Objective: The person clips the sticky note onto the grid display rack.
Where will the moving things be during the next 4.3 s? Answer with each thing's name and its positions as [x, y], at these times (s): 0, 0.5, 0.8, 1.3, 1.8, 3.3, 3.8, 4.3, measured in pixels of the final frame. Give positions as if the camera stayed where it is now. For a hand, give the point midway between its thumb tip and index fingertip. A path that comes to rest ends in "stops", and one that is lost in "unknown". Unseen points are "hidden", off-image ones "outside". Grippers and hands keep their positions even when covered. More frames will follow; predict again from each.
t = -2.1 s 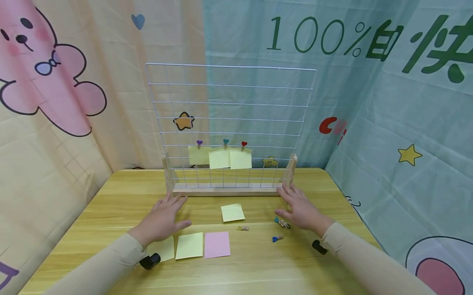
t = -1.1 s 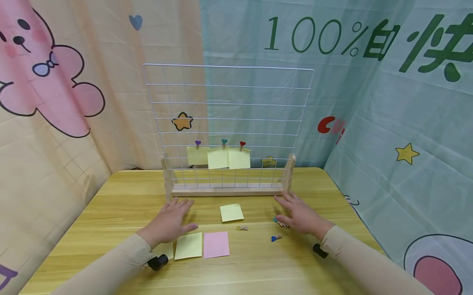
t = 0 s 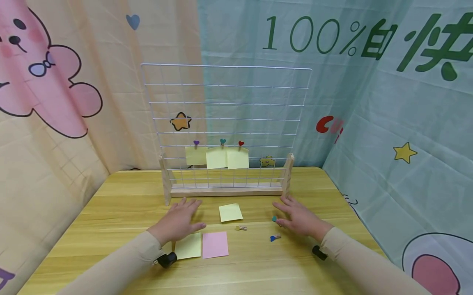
left hand: [201, 214] [208, 211] [213, 209] [220, 208] [224, 211] [222, 214] stops
right hand: [274, 213] [275, 218] [274, 220] [274, 221] [273, 223] [273, 224] [272, 221] [273, 216]

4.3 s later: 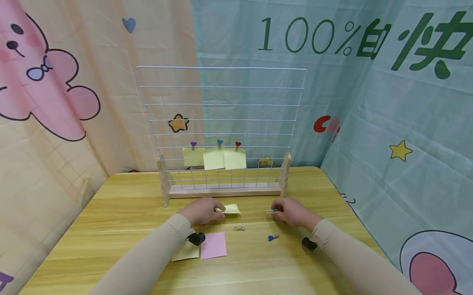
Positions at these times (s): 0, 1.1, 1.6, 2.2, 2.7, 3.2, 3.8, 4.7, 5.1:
yellow sticky note: [230, 210] [231, 213] [229, 208] [237, 202] [238, 198] [240, 189] [243, 182] [248, 170] [247, 171]
wooden clip with teal heart: [272, 211] [274, 208] [272, 209] [273, 203] [272, 201] [271, 194] [272, 184] [270, 171] [269, 170]
left hand: [223, 216] [223, 210] [224, 204] [230, 194] [233, 189] [233, 183] [235, 176] [239, 160] [241, 162]
right hand: [271, 215] [271, 211] [271, 208] [272, 203] [271, 201] [272, 194] [274, 184] [272, 172] [271, 171]

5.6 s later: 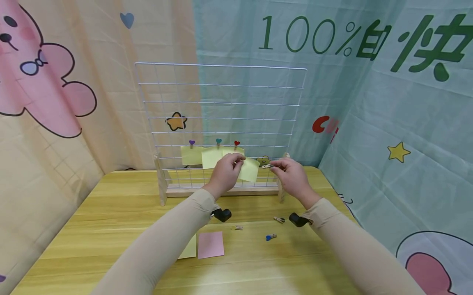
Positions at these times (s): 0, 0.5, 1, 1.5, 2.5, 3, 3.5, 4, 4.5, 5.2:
yellow sticky note: [249, 170] [251, 167] [251, 163] [253, 161] [254, 158] stops
wooden clip with teal heart: [266, 166] [266, 161] [265, 156] [262, 150] [258, 146] stops
left hand: [243, 162] [243, 159] [245, 157] [246, 155] [246, 153] stops
right hand: [269, 167] [267, 161] [266, 155] [264, 149] [260, 145] [258, 144] [257, 145] stops

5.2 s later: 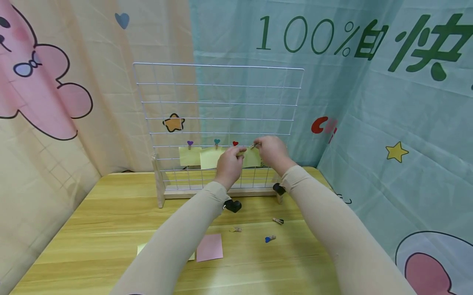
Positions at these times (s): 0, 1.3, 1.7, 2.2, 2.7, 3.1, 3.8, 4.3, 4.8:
left hand: [244, 152] [243, 153] [243, 153] [243, 153] [243, 153] [243, 153] [243, 158] [239, 165] [218, 180]
right hand: [253, 144] [253, 144] [254, 145] [253, 145] [254, 145] [253, 146] [254, 146] [254, 148] [259, 161]

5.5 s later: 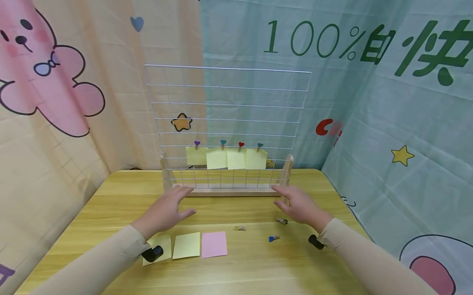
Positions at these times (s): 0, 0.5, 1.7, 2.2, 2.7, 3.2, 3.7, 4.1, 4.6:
left hand: [192, 201] [183, 208] [170, 227] [161, 238] [160, 241] [161, 242] [160, 243] stops
right hand: [271, 195] [275, 204] [276, 219] [277, 226] [278, 231] [278, 231] unknown

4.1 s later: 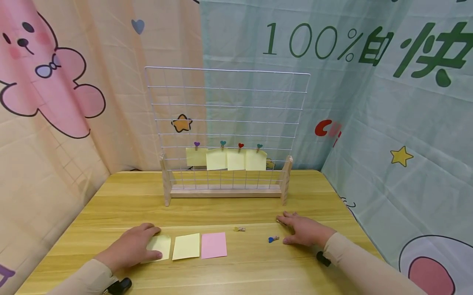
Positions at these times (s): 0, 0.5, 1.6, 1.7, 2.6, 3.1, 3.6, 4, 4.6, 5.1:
yellow sticky note: [158, 248] [158, 246] [156, 247] [156, 247] [156, 240] [159, 230] [171, 225] [184, 219] [201, 212] [215, 201]
wooden clip with black heart: [280, 221] [282, 222] [281, 222] [281, 222] [282, 217] [281, 216] [282, 218] [283, 213] [282, 211] [282, 206]
left hand: [159, 246] [158, 246] [153, 245] [152, 244] [150, 232] [154, 219] [164, 213] [174, 210] [195, 205] [209, 196]
right hand: [279, 231] [280, 225] [279, 226] [279, 226] [279, 221] [278, 220] [279, 222] [279, 218] [280, 214] [280, 209]

